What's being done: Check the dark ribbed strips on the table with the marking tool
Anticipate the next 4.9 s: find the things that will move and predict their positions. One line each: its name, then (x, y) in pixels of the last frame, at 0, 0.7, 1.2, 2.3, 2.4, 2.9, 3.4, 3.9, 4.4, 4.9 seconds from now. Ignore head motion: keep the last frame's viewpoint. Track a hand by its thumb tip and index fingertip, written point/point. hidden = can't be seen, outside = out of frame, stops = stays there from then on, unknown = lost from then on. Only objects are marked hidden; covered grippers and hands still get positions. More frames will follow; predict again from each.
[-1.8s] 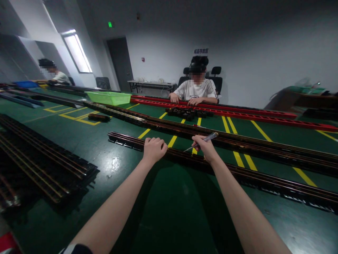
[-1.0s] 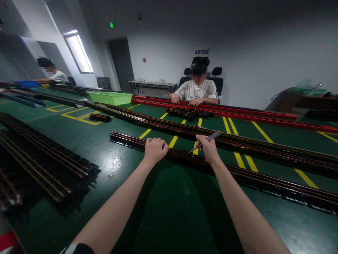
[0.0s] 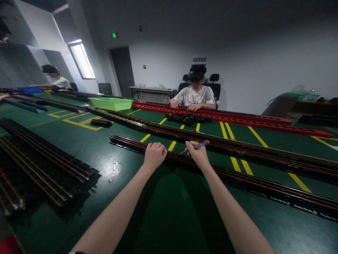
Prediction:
pen-like marking tool: (195, 147) (212, 149) (215, 154) (215, 152) (216, 152) (217, 151) (218, 152) (221, 152) stops
long dark ribbed strip with brass rails: (222, 174) (228, 175) (229, 178) (228, 176) (228, 176) (226, 175) (224, 175) stops
left hand: (164, 148)/(165, 152) (182, 151)/(181, 157) (185, 153)/(184, 159) (185, 152)/(184, 158) (185, 152)/(184, 158) (181, 151)/(181, 159) (183, 152)/(182, 156) (188, 154)/(186, 160) stops
right hand: (185, 142)/(187, 151) (199, 145)/(200, 154) (202, 148)/(203, 156) (201, 148)/(205, 156) (204, 146)/(205, 155) (204, 145)/(207, 155) (208, 146)/(208, 155) (210, 146)/(212, 155) stops

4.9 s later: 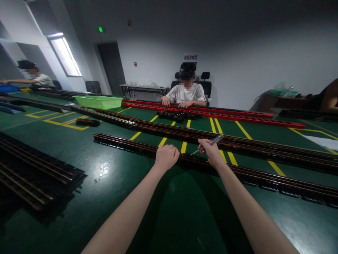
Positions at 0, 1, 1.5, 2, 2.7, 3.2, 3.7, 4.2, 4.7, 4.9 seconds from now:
pen-like marking tool: (208, 145) (201, 144) (200, 145) (203, 145) (209, 145) (211, 145) (210, 144) (208, 144) (204, 144) (202, 144)
long dark ribbed strip with brass rails: (210, 167) (205, 163) (204, 164) (204, 164) (204, 163) (204, 163) (204, 163) (203, 162) (201, 161) (200, 161)
left hand: (177, 149)/(176, 155) (169, 146)/(170, 150) (172, 147)/(171, 152) stops
right hand: (198, 140)/(200, 149) (189, 141)/(190, 150) (188, 142)/(189, 150) (192, 141)/(193, 149) (198, 140)/(199, 149) (201, 140)/(202, 148) (200, 140)/(202, 149) (199, 138)/(200, 148) (194, 138)/(195, 149) (191, 139)/(192, 149)

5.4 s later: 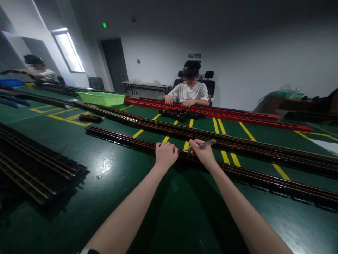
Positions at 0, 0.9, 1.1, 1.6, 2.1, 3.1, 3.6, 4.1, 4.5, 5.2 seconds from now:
pen-like marking tool: (202, 145) (213, 145) (215, 146) (216, 145) (216, 145) (216, 145) (216, 145) (212, 144) (208, 144) (205, 145)
right hand: (189, 140)/(190, 150) (202, 141)/(204, 150) (203, 140)/(205, 150) (205, 140)/(207, 149) (205, 140)/(207, 149) (205, 140)/(207, 150) (204, 140)/(207, 149) (200, 139)/(202, 149) (196, 139)/(197, 149) (193, 140)/(194, 150)

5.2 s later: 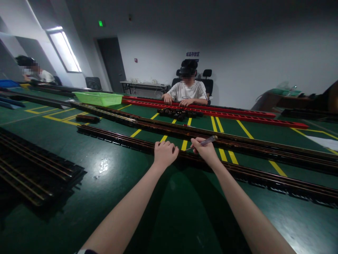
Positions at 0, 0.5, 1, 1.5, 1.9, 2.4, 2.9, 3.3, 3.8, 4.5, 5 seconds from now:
pen-like marking tool: (203, 143) (207, 144) (211, 144) (214, 144) (215, 144) (213, 142) (205, 142) (202, 143) (205, 144) (210, 144) (213, 144)
right hand: (190, 139)/(192, 148) (195, 139)/(197, 147) (201, 139)/(202, 148) (204, 139)/(206, 147) (204, 139)/(206, 148) (201, 137)/(203, 147) (195, 136)/(196, 147) (191, 138)/(192, 148) (192, 139)/(195, 147) (199, 136)/(200, 148) (202, 138)/(204, 148)

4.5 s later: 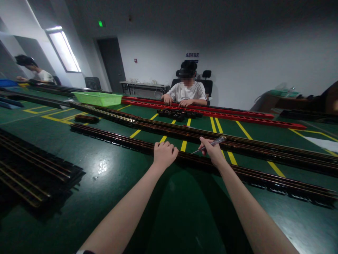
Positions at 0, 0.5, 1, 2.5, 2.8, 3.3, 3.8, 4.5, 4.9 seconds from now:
pen-like marking tool: (210, 145) (213, 145) (215, 145) (213, 141) (213, 142) (211, 142) (203, 143) (201, 144) (205, 144)
long dark ribbed strip with brass rails: (187, 157) (188, 157) (188, 158) (188, 158) (188, 158) (186, 157) (182, 157) (180, 156) (180, 156)
right hand: (199, 137)/(200, 149) (202, 139)/(204, 148) (202, 140)/(205, 148) (204, 133)/(204, 148) (205, 132)/(205, 149) (204, 132)/(203, 148) (194, 134)/(194, 149) (189, 138)/(190, 148) (194, 139)/(195, 149)

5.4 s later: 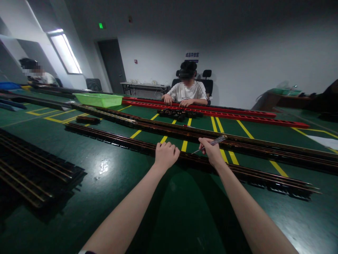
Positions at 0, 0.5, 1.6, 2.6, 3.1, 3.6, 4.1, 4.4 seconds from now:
pen-like marking tool: (210, 144) (214, 143) (212, 142) (203, 143) (206, 143) (210, 144) (214, 145) (216, 144)
long dark ribbed strip with brass rails: (181, 156) (181, 156) (180, 156) (174, 154) stops
right hand: (199, 138)/(200, 148) (201, 137)/(205, 147) (202, 135)/(203, 147) (189, 138)/(192, 148) (192, 138)/(195, 148) (196, 139)/(200, 149) (200, 139)/(204, 149) (202, 139)/(206, 148)

